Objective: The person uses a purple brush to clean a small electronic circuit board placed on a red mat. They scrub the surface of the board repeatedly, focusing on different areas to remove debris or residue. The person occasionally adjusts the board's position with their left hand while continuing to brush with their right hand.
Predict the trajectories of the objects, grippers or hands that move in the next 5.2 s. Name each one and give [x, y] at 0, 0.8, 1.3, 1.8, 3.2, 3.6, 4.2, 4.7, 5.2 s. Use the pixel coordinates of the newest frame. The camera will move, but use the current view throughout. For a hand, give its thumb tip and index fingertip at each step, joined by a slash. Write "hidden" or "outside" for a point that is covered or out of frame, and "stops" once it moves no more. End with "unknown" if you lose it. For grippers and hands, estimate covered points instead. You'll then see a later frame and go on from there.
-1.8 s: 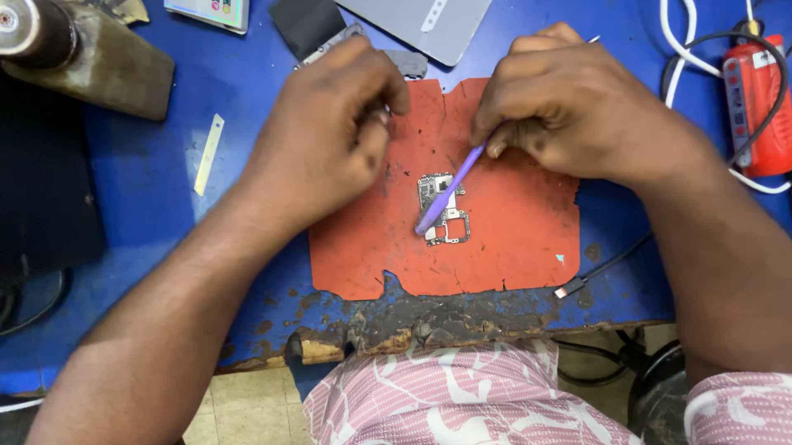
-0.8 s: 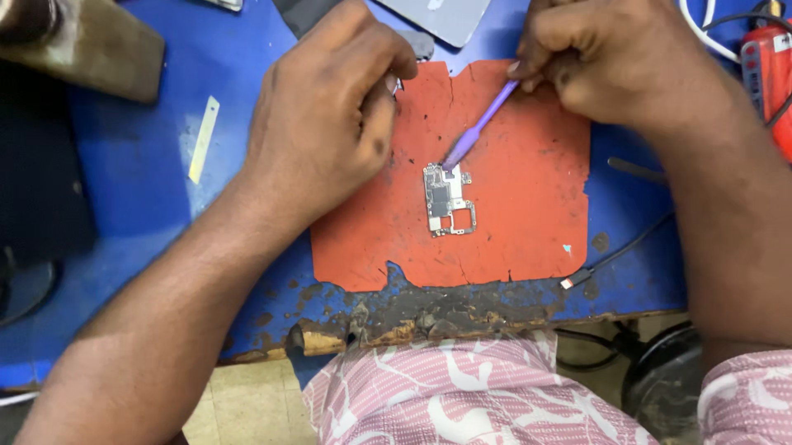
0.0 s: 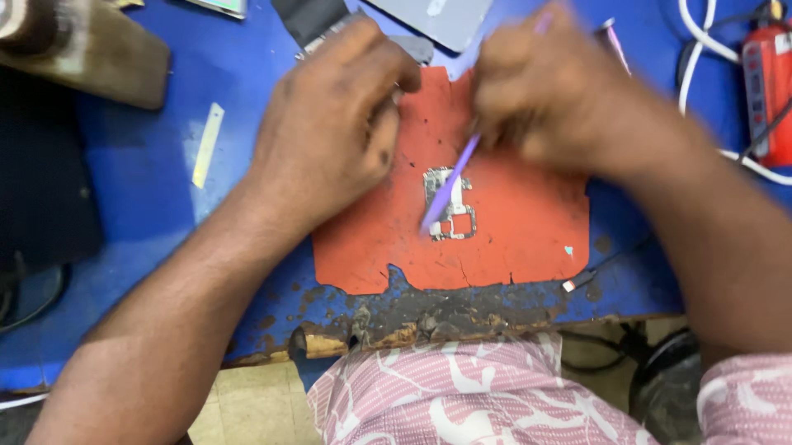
purple brush: [470, 150] [463, 185] [469, 172] [473, 167] [497, 149] [487, 129] [471, 158] [476, 154] [470, 159]
left hand: [381, 97]/[399, 88] [388, 99]/[401, 93] [387, 95]/[397, 91] [385, 91]/[396, 90] [371, 98]/[386, 92] [356, 74]/[374, 66] [356, 81]/[376, 80] [358, 87]/[377, 82] [358, 88]/[377, 83]
right hand: [510, 133]/[505, 133] [513, 158]/[508, 168] [510, 146]/[510, 150] [517, 140]/[504, 147] [557, 118]/[528, 122] [507, 114]/[518, 96] [495, 127]/[510, 118] [494, 118]/[533, 114] [498, 118]/[529, 117]

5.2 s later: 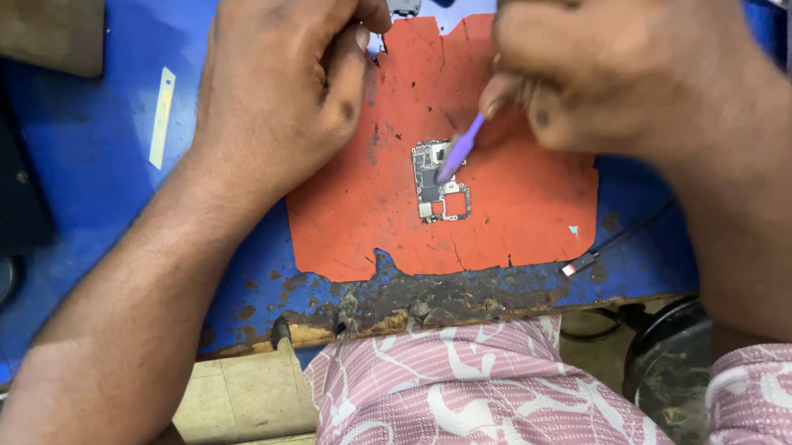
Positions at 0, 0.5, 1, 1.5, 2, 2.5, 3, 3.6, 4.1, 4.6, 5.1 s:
purple brush: [475, 126] [472, 139] [471, 155] [475, 152] [462, 166] [467, 155] [481, 95] [464, 115] [464, 113] [449, 176] [487, 111]
left hand: [345, 42]/[366, 35] [349, 42]/[369, 40] [349, 43]/[371, 37] [353, 47]/[374, 38] [364, 50]/[382, 40] [373, 55]/[383, 45] [357, 59]/[379, 42] [360, 54]/[386, 33] [368, 60]/[385, 51] [376, 62]/[393, 47] [378, 70]/[393, 53]
right hand: [508, 77]/[546, 74] [506, 92]/[548, 86] [511, 107]/[546, 97] [514, 110]/[549, 97] [484, 138]/[511, 112] [480, 132]/[505, 102] [487, 66]/[537, 39] [463, 83]/[490, 57] [483, 81]/[503, 70] [473, 147]/[500, 122] [500, 84]/[527, 60]

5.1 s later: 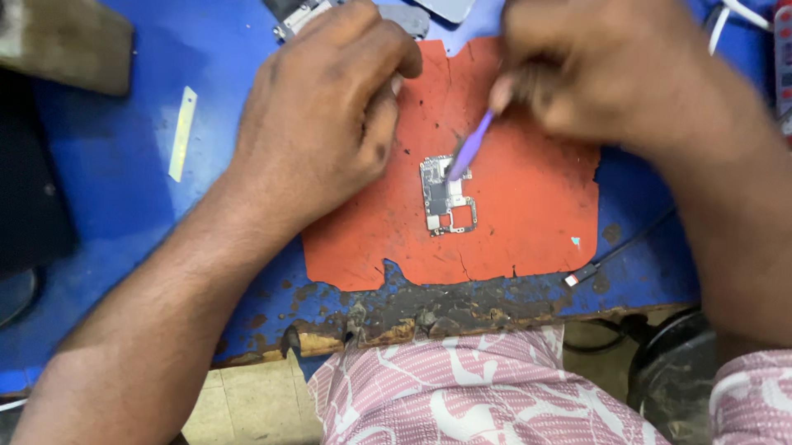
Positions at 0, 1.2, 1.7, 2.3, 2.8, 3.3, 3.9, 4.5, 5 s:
purple brush: [484, 125] hidden hidden hidden [474, 116] [451, 161] [463, 132] [468, 123] [456, 130]
small circuit board: [445, 195] [455, 218] [443, 178] [426, 186] stops
left hand: [381, 88]/[395, 73] [447, 251]/[445, 202] [439, 153]/[454, 142] [359, 73]/[401, 54] [398, 121]/[413, 118] [400, 142]/[432, 130] [403, 144]/[425, 134] [397, 142]/[412, 132] [397, 128]/[408, 99]

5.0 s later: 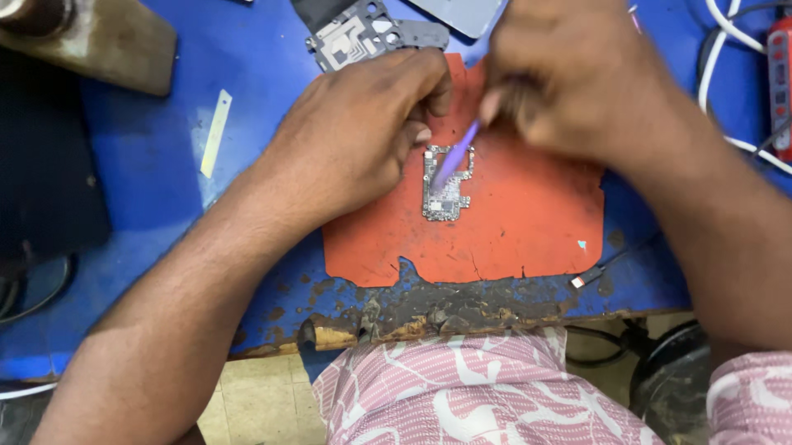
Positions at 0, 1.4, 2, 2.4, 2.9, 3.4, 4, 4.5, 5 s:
purple brush: [470, 133] hidden hidden hidden [501, 149] [501, 159] [504, 149] [540, 127] [487, 175]
small circuit board: [444, 184] [489, 165] [490, 166] [481, 181] [462, 192] [458, 203] [458, 203] [450, 204] [440, 146]
left hand: [414, 130]/[427, 103] [478, 93]/[480, 80] [459, 100]/[464, 92] [456, 118]/[480, 118] [422, 144]/[455, 145] [414, 106]/[437, 104] [409, 89]/[433, 83] [429, 246]/[432, 153] [420, 194]/[411, 93]
right hand: [481, 113]/[508, 91] [310, 40]/[315, 5] [291, 41]/[290, 12] [482, 22]/outside [537, 129]/[533, 121] [540, 136]/[535, 140] [561, 117]/[544, 128] [572, 90]/[568, 88] [525, 152]/[522, 151]

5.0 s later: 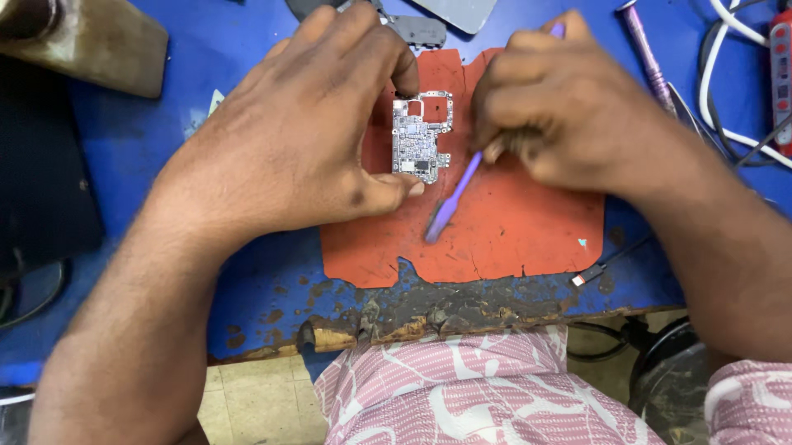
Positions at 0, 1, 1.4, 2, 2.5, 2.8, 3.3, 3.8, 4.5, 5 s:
purple brush: [471, 168] [491, 136] [482, 154] [506, 141] [496, 132] [497, 127] [482, 146] [471, 160] [475, 145] [480, 130]
small circuit board: [420, 138] [451, 200] [442, 218] [446, 220] [448, 213] [444, 201] stops
left hand: [402, 188]/[390, 85] [421, 251]/[444, 155] [405, 200]/[438, 164] [394, 259]/[451, 178] [399, 242]/[442, 165] [424, 247]/[440, 150] [420, 238]/[449, 153] [422, 238]/[444, 139] [409, 237]/[436, 150] [417, 241]/[431, 147]
right hand: [510, 145]/[506, 143] [535, 107]/[514, 104] [529, 124]/[520, 125] [543, 106]/[537, 103] [519, 109]/[525, 103] [541, 97]/[538, 90] [514, 122]/[512, 124] [516, 140]/[506, 141] [520, 123]/[511, 128] [513, 120]/[509, 123]

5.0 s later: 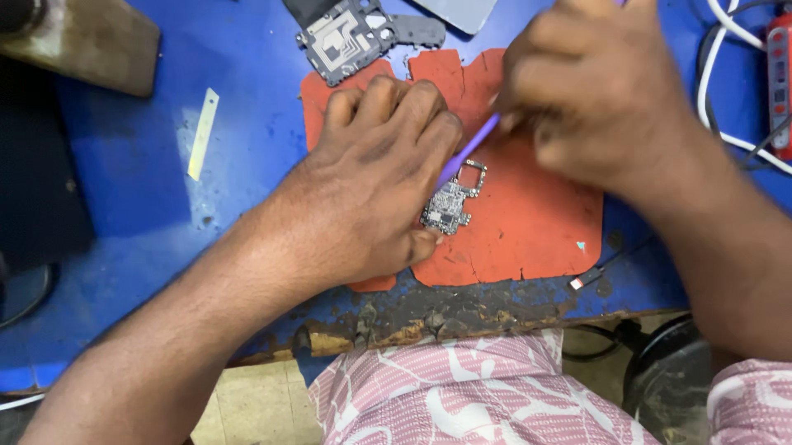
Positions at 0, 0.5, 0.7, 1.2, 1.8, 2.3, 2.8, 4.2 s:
purple brush: [486, 129] [494, 124] [483, 154] [476, 172] [484, 179] [485, 175] [499, 142] [478, 155]
left hand: [421, 240]/[438, 146] [419, 241]/[438, 146] [415, 238]/[449, 145] [412, 183]/[436, 150] [420, 193]/[445, 151] [416, 193]/[441, 154] [414, 189]/[436, 157] [413, 196]/[440, 154]
right hand: [520, 119]/[517, 122] [537, 115]/[524, 116] [538, 136]/[520, 143] [520, 148]/[516, 156] [532, 155]/[519, 156] [524, 152]/[523, 152] [532, 121]/[531, 117] [510, 134]/[513, 136]

